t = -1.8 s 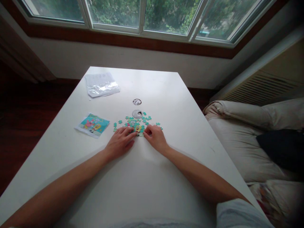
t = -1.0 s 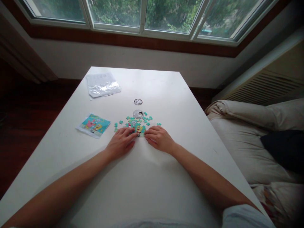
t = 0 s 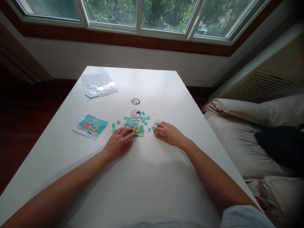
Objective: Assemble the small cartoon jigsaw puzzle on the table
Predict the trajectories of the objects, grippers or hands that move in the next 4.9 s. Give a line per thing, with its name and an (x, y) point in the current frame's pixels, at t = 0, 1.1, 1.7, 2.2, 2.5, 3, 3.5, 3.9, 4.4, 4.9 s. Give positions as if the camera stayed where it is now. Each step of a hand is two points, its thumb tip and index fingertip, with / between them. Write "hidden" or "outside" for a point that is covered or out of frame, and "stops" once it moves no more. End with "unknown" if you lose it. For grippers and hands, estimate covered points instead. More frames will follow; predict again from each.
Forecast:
partly assembled cartoon jigsaw puzzle: (130, 130) (130, 130) (130, 130) (130, 130) (130, 130) (130, 130) (130, 130) (132, 130) (133, 133) (133, 137)
pale green jigsaw edge piece: (155, 133) (154, 136) (146, 134) (146, 135) (146, 136) hidden hidden hidden (147, 139) (147, 143)
left hand: (131, 141)/(137, 134) (131, 141)/(137, 134) (131, 141)/(137, 135) (132, 142)/(138, 135) (132, 142)/(138, 135) (120, 129)/(123, 128) (127, 137)/(131, 135) (131, 143)/(137, 139) (131, 145)/(138, 142) (133, 147)/(140, 144)
right hand: (157, 136)/(155, 135) (156, 138)/(155, 138) (147, 134)/(147, 133) (147, 134)/(148, 135) (149, 132)/(149, 132) (150, 139)/(147, 140) (149, 140)/(146, 141) (149, 140)/(145, 140) (155, 128)/(153, 128) (154, 122)/(151, 119)

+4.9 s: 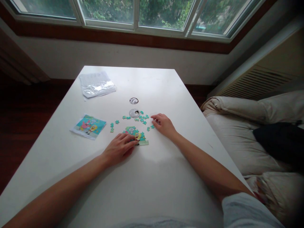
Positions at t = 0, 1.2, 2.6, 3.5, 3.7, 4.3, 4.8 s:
turquoise jigsaw piece: (142, 113) (142, 113) (142, 113) (142, 113) (142, 113) (142, 113) (145, 119)
right hand: (153, 121)/(150, 119) (159, 116)/(158, 117) (153, 117)/(151, 118) (147, 119)/(145, 117) (146, 115)/(144, 113) (143, 114)/(142, 112) (146, 120)/(144, 119)

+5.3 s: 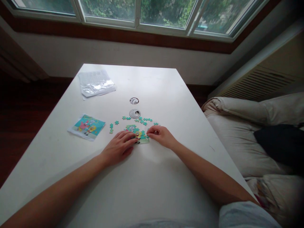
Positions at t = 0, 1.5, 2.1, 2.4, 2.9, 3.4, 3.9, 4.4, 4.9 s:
right hand: (148, 135)/(147, 135) (153, 132)/(151, 134) (154, 138)/(148, 140) (154, 139)/(148, 142) (151, 142)/(148, 144) (150, 142)/(147, 143) (149, 142)/(148, 143) (162, 123)/(158, 123) (164, 122)/(160, 121)

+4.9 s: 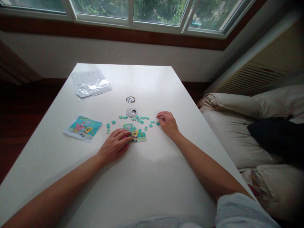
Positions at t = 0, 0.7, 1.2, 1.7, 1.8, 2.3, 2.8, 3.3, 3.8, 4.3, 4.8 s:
partly assembled cartoon jigsaw puzzle: (129, 134) (129, 134) (129, 134) (131, 135) (131, 135) (132, 139) stops
pale green jigsaw edge piece: (144, 139) (144, 139) (144, 139) (146, 141) (147, 141) (148, 144) stops
right hand: (161, 119)/(157, 119) (152, 127)/(150, 126) (153, 126)/(151, 125) (152, 127)/(150, 127) (155, 124)/(151, 122) (155, 123)/(154, 122) (154, 125)/(154, 126) (152, 125)/(148, 124) (152, 123)/(148, 120) (142, 124)/(143, 121) (143, 126)/(141, 124)

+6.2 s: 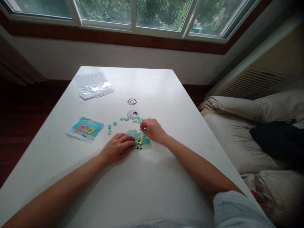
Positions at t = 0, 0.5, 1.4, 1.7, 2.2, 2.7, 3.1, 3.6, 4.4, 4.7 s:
partly assembled cartoon jigsaw puzzle: (133, 141) (129, 136) (129, 136) (128, 136) (129, 137) (128, 142) stops
pale green jigsaw edge piece: (149, 146) (144, 141) (144, 141) (144, 142) (144, 144) (141, 152) hidden hidden hidden hidden
turquoise jigsaw piece: (143, 129) (141, 131) (141, 132) (142, 132) (142, 135) (141, 141) hidden hidden hidden hidden
left hand: (130, 148)/(137, 144) (127, 143)/(134, 139) (126, 142)/(134, 139) (126, 142)/(135, 139) (127, 143)/(135, 141) (129, 147)/(133, 145) (137, 159)/(145, 149) (137, 157)/(143, 147) (135, 155)/(141, 150) (135, 156)/(141, 151)
right hand: (143, 129)/(143, 130) (143, 132)/(141, 132) (143, 132)/(143, 133) (143, 132)/(143, 133) (161, 118)/(160, 118) (159, 122)/(154, 122) (161, 127)/(158, 123) (159, 123)/(156, 122) stops

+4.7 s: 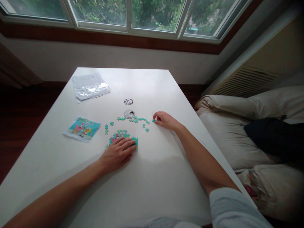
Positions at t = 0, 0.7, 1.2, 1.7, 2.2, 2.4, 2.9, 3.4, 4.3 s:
left hand: (131, 153)/(137, 149) (131, 155)/(138, 148) (132, 156)/(138, 148) (132, 156)/(138, 147) (131, 156)/(139, 147) (131, 155)/(138, 148) (131, 155)/(138, 147) (131, 155)/(138, 147) (109, 128)/(111, 128)
right hand: (155, 122)/(154, 120) (156, 125)/(157, 123) (146, 129)/(143, 128) (141, 129)/(138, 129) (147, 120)/(145, 121) (150, 118)/(147, 120) (151, 121)/(149, 122) stops

